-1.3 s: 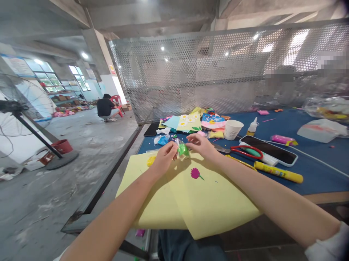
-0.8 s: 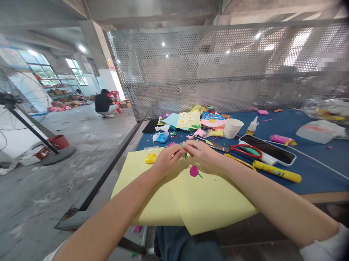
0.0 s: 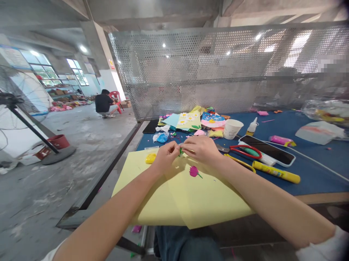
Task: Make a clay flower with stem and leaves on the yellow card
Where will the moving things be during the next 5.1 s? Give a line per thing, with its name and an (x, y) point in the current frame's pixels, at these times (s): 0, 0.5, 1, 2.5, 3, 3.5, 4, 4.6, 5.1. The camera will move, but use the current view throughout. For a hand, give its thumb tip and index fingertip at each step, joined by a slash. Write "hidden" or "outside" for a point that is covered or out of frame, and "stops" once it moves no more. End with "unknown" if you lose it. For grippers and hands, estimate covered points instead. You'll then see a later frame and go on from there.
small piece of green clay: hidden hidden (192, 134) hidden hidden (182, 143) stops
left hand: (179, 147)/(175, 154) (177, 152)/(173, 155) (172, 142)/(171, 150) (186, 149)/(190, 141) (182, 146)/(183, 146) (181, 144)/(182, 143) (184, 146)/(187, 141) (184, 145)/(185, 142) (181, 143)/(181, 148)
right hand: (183, 149)/(180, 151) (184, 147)/(187, 151) (192, 132)/(193, 137) (182, 146)/(180, 148) (181, 146)/(183, 150) (183, 142)/(183, 146) (183, 142)/(185, 146) (183, 144)/(183, 147) (182, 146)/(184, 150)

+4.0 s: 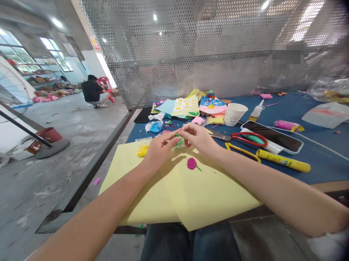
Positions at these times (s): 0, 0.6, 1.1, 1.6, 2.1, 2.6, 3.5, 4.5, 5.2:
left hand: (180, 137)/(183, 131) (179, 135)/(180, 132) (176, 134)/(176, 139) (173, 131)/(175, 137) (179, 137)/(179, 136) (177, 136)/(177, 141) (177, 135)/(177, 141) (180, 137)/(180, 135) (179, 136)/(180, 138)

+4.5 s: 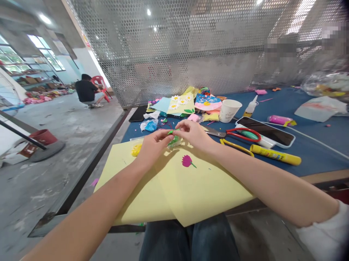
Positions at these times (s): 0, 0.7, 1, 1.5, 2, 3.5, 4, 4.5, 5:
right hand: (174, 132)/(175, 132) (172, 133)/(172, 131) (172, 132)/(167, 134) (174, 133)/(167, 127) (171, 136)/(167, 136) (171, 135)/(179, 144) (172, 134)/(181, 145) (171, 133)/(177, 140) (171, 132)/(180, 141)

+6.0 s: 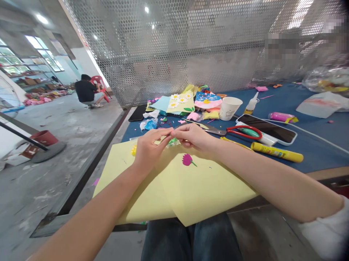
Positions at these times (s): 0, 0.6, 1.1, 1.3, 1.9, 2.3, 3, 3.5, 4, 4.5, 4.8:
small piece of green clay: (171, 134) (170, 134) (167, 134) (167, 135) (170, 133) (172, 132) (172, 132) (166, 137) (166, 141) (169, 138) (169, 135)
right hand: (170, 133)/(175, 141) (176, 121)/(176, 134) (175, 122)/(180, 138) (173, 128)/(180, 139) (169, 135)/(174, 140) (172, 132)/(183, 136) (174, 123)/(179, 137) (171, 131)/(176, 138) (167, 142)/(167, 143) (169, 135)/(170, 141) (173, 122)/(178, 138)

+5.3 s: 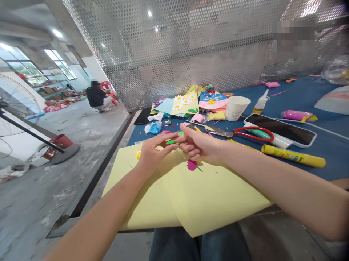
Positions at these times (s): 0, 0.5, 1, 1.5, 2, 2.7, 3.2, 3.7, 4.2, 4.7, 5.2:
small piece of green clay: (170, 142) (170, 141) (170, 143) (170, 143) (171, 141) (172, 138) (173, 137) (170, 142) (168, 143) (170, 143) (176, 132)
left hand: (180, 146)/(178, 136) (178, 143)/(177, 138) (177, 143)/(177, 141) (178, 143)/(178, 140) (175, 141)/(180, 136) (173, 140)/(175, 132) (174, 142)/(169, 125) (179, 146)/(176, 132) (178, 144)/(177, 142) (179, 144)/(180, 139) (177, 142)/(172, 126)
right hand: (178, 124)/(185, 143) (172, 138)/(183, 144) (174, 138)/(186, 143) (170, 143)/(180, 147) (171, 139)/(176, 145) (173, 135)/(180, 141) (177, 125)/(182, 138) (177, 126)/(186, 142) (175, 127)/(185, 143) (170, 143)/(177, 146) (177, 127)/(183, 136)

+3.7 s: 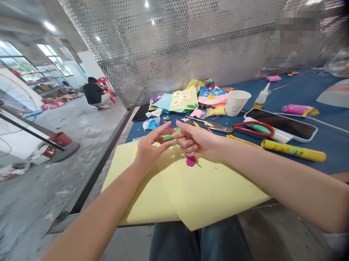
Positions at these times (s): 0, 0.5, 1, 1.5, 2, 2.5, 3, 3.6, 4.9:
small piece of green clay: (168, 138) (166, 139) (168, 139) (174, 128) (173, 134) (174, 138) (172, 139) stops
left hand: (177, 142)/(174, 128) (176, 140)/(175, 138) (177, 140)/(178, 135) (175, 138)/(170, 122) (170, 137)/(173, 133) (178, 142)/(179, 135) (179, 144)/(175, 125) (175, 141)/(177, 137) (176, 142)/(175, 135)
right hand: (175, 122)/(184, 138) (173, 123)/(183, 139) (168, 139)/(175, 142) (175, 123)/(181, 132) (179, 118)/(180, 135) (179, 120)/(181, 140) (178, 123)/(179, 141) (178, 123)/(184, 138) (175, 126)/(182, 139)

